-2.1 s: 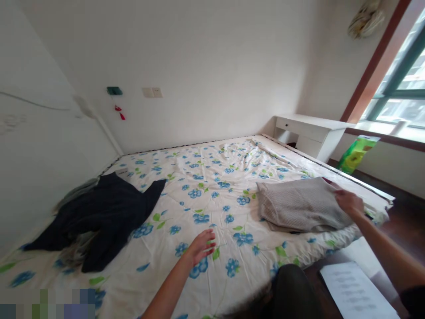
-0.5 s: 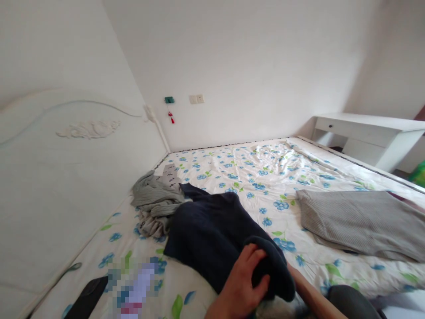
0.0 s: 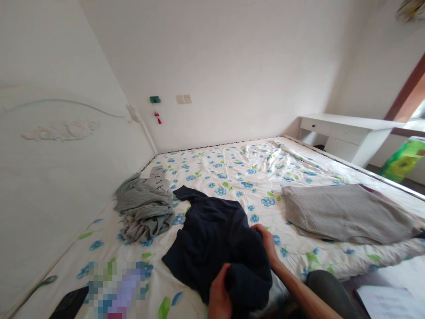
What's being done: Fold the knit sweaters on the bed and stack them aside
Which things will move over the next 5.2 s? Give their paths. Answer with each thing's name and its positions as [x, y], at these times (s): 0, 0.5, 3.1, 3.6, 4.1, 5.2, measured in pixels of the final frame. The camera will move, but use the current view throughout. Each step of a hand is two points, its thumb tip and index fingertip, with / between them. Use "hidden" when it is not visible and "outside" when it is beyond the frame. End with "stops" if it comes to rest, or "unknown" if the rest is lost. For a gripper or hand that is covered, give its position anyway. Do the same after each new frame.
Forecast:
navy cable-knit sweater: [218, 244] [227, 215] [217, 239] [219, 242] [219, 245] hidden
left hand: [233, 280]/[232, 264] [180, 193]/[176, 188] [171, 225]/[171, 224] unknown
right hand: [254, 234]/[249, 231] [285, 178]/[289, 172] [261, 205]/[259, 203] [281, 274]/[281, 272] [300, 245]/[300, 250] unknown

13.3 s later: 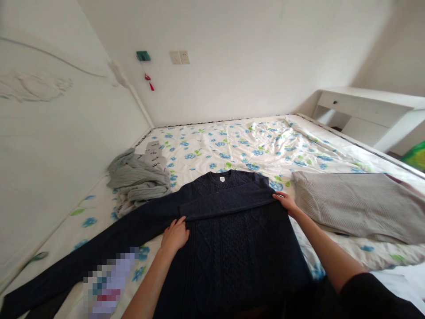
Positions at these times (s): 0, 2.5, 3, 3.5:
navy cable-knit sweater: [229, 237] [228, 261] [230, 240] [229, 237]
left hand: [186, 230]/[187, 227] [67, 129]/[71, 131] [185, 229]/[187, 213] [177, 226]/[181, 222]
right hand: [272, 196]/[272, 194] [279, 229]/[281, 228] [271, 217]/[274, 217] [271, 200]/[273, 199]

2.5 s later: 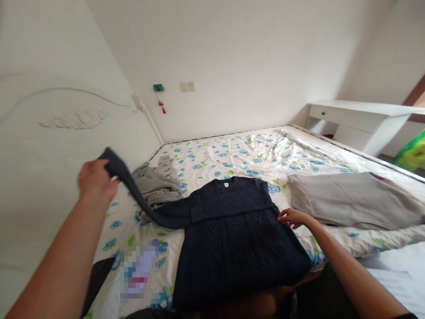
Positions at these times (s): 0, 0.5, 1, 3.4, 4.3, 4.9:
navy cable-knit sweater: [234, 237] [235, 233] [235, 232] [236, 225] [238, 230] [239, 230]
left hand: [136, 146]/[134, 147] [198, 223]/[199, 211] [191, 223]/[194, 220] [198, 190]/[194, 188] [189, 272]/[189, 271] [197, 254]/[189, 259]
right hand: [277, 222]/[279, 221] [270, 212]/[274, 213] [270, 200]/[272, 199] [264, 179]/[265, 179] [305, 247]/[306, 248] [284, 229]/[293, 230]

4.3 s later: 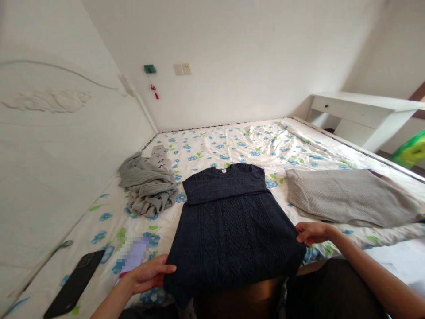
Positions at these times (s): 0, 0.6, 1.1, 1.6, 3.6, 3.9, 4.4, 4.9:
navy cable-knit sweater: [231, 226] [232, 225] [234, 226] [233, 227] [235, 232] [236, 237] [234, 238] [236, 242]
left hand: [178, 270]/[179, 267] [188, 249]/[180, 254] [188, 240]/[183, 244] [190, 234]/[183, 237] [170, 234]/[168, 234] [183, 240]/[191, 232] [199, 275]/[212, 264] [209, 276]/[211, 271]
right hand: [298, 244]/[298, 244] [278, 225]/[287, 226] [279, 219]/[287, 222] [274, 212]/[279, 216] [285, 213]/[285, 211] [280, 216]/[275, 213] [275, 274]/[266, 259] [273, 264]/[267, 263]

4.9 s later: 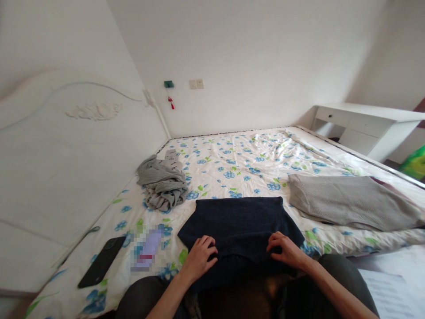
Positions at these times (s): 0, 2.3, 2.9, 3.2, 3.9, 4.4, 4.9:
navy cable-knit sweater: [240, 234] [236, 220] stops
left hand: [215, 261]/[217, 258] [196, 194]/[193, 192] [201, 247]/[208, 240] [203, 239]/[208, 237] [217, 250]/[223, 243] [217, 253]/[223, 249] [201, 229]/[194, 242]
right hand: [273, 256]/[268, 254] [274, 187]/[276, 184] [282, 228]/[274, 220] [281, 225]/[275, 221] [271, 241]/[263, 237] [270, 246]/[266, 243] unknown

